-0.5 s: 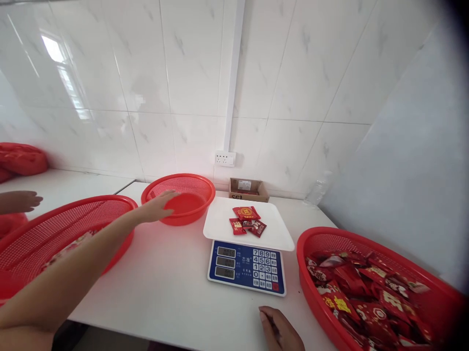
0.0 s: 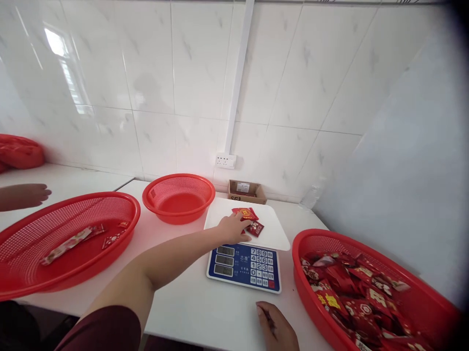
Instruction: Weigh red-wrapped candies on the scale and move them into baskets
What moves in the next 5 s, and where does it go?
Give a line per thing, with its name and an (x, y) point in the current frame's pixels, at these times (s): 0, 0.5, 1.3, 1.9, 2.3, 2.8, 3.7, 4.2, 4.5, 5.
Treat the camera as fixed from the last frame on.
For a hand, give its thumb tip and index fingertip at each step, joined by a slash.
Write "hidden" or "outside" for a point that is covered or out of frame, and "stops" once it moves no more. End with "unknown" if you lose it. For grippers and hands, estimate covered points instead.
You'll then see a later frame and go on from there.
red candy packet with gold emblem: (245, 214) (245, 214) (244, 214) (234, 201) (234, 200) (234, 198) (193, 207) stops
dark red candy packet: (255, 229) (252, 228) (248, 226) (235, 215) (176, 209) stops
red candy packet with white label: hidden hidden hidden hidden hidden hidden hidden hidden (351, 282) (371, 314)
left hand: (252, 238)/(252, 224) (228, 219)/(238, 214) (187, 215)/(190, 210) (186, 222)/(189, 215) (187, 224)/(190, 216) (187, 224)/(191, 217) (193, 222)/(195, 216) stops
right hand: (258, 308)/(255, 305) (254, 237)/(251, 229) (248, 230)/(244, 224) (232, 201)/(228, 200) unknown

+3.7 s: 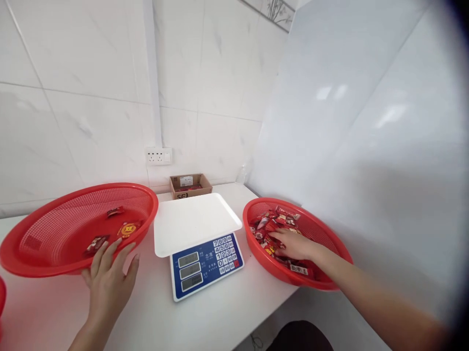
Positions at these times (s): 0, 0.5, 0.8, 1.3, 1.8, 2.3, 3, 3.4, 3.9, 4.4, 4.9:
small red candy with gold ends: hidden hidden hidden hidden hidden hidden hidden (229, 202) (192, 215) stops
red candy packet with white label: hidden hidden (283, 233) (297, 249) (271, 235) (269, 229) (267, 223) (247, 200) (226, 222) stops
left hand: (135, 253)/(135, 244) (135, 254)/(134, 245) (136, 253)/(135, 245) (135, 254)/(136, 246) (133, 256)/(135, 247) (137, 254)/(137, 247) (142, 250)/(140, 239) (173, 238)/(166, 227) (176, 243)/(173, 231) (178, 246)/(174, 234) (180, 248)/(177, 235)

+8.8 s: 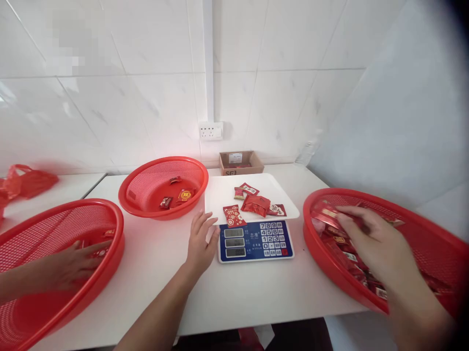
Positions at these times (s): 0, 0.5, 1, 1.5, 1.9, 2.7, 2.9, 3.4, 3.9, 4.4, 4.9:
red plastic mesh basket: (164, 187) (164, 187) (164, 187) (164, 187) (164, 187) (164, 187) (164, 187) (170, 187) (164, 195) (155, 209) (106, 290)
bunch of bright red candy packets: (255, 203) (255, 203) (261, 203) (265, 198) (266, 201) (256, 200) stops
red candy packet with gold pattern: (234, 215) (240, 218) (237, 207) (234, 197) (234, 197) (238, 201) stops
left hand: (216, 229)/(218, 221) (241, 222)/(246, 215) (269, 209)/(263, 191) (276, 204)/(267, 194) (275, 206)/(275, 201) (246, 206)/(245, 190) (230, 200)/(227, 185) (163, 200)/(151, 188) (132, 212)/(117, 197) (115, 215)/(106, 197) (98, 218)/(116, 201)
right hand: (338, 214)/(334, 208) (299, 285)/(291, 278) (284, 283)/(277, 279) stops

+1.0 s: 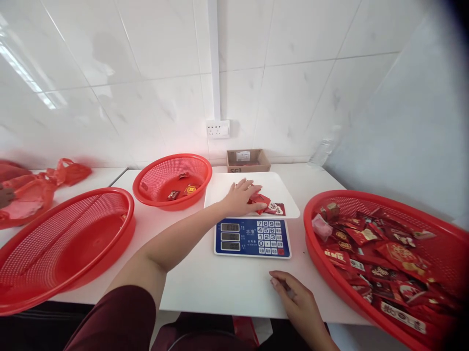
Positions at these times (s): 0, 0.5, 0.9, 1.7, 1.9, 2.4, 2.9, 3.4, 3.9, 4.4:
red plastic mesh basket: (173, 181) (173, 181) (173, 181) (173, 181) (173, 181) (173, 180) (170, 188) (162, 200) (118, 262) (78, 246)
red candy packet with gold pattern: (233, 202) (232, 193) (232, 193) (236, 198) stops
left hand: (264, 206)/(262, 189) (274, 203)/(267, 192) (272, 205)/(274, 200) (242, 202)/(244, 187) (227, 196)/(225, 181) (167, 192)/(159, 181) (142, 201)/(131, 187) (129, 202)/(123, 187) (116, 203)/(130, 191) (120, 191)/(130, 185)

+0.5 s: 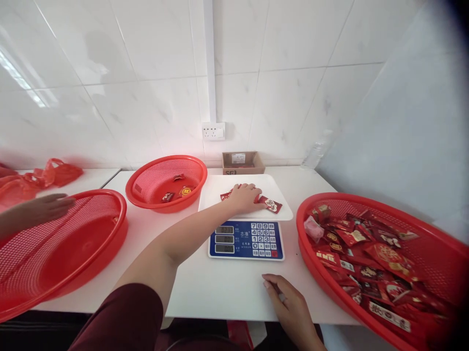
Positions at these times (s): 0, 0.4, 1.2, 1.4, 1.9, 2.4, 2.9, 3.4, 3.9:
red plastic mesh basket: (166, 183) (166, 183) (166, 183) (166, 183) (167, 182) (164, 190) (156, 202) (108, 267) (65, 251)
bunch of bright red candy packets: (259, 199) (259, 201) (249, 200) stops
left hand: (268, 205)/(261, 194) (266, 207)/(268, 202) (237, 205)/(238, 189) (221, 198)/(220, 183) (161, 194)/(153, 183) (136, 203)/(124, 189) (121, 204)/(115, 189) (107, 206)/(123, 193) (112, 193)/(123, 187)

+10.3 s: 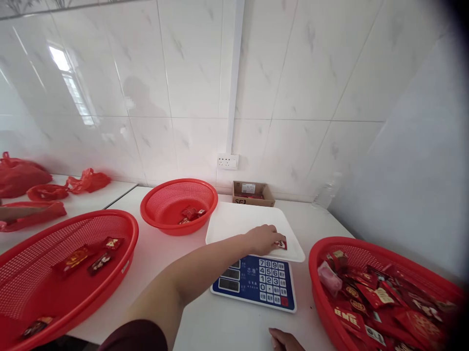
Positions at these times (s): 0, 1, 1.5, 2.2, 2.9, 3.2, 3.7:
red candy packet with white label: (280, 244) (201, 212) (201, 212) hidden hidden hidden hidden
red candy packet with white tag: hidden hidden hidden hidden (392, 316) (325, 292) (254, 252)
plain red candy packet: hidden hidden hidden hidden (374, 283) (326, 262) (287, 239)
left hand: (280, 247)/(286, 243) (144, 227)/(140, 211) (158, 232)/(160, 228) (265, 293)/(279, 276) (281, 307)/(293, 293) (317, 310)/(308, 264) (261, 255)/(256, 239)

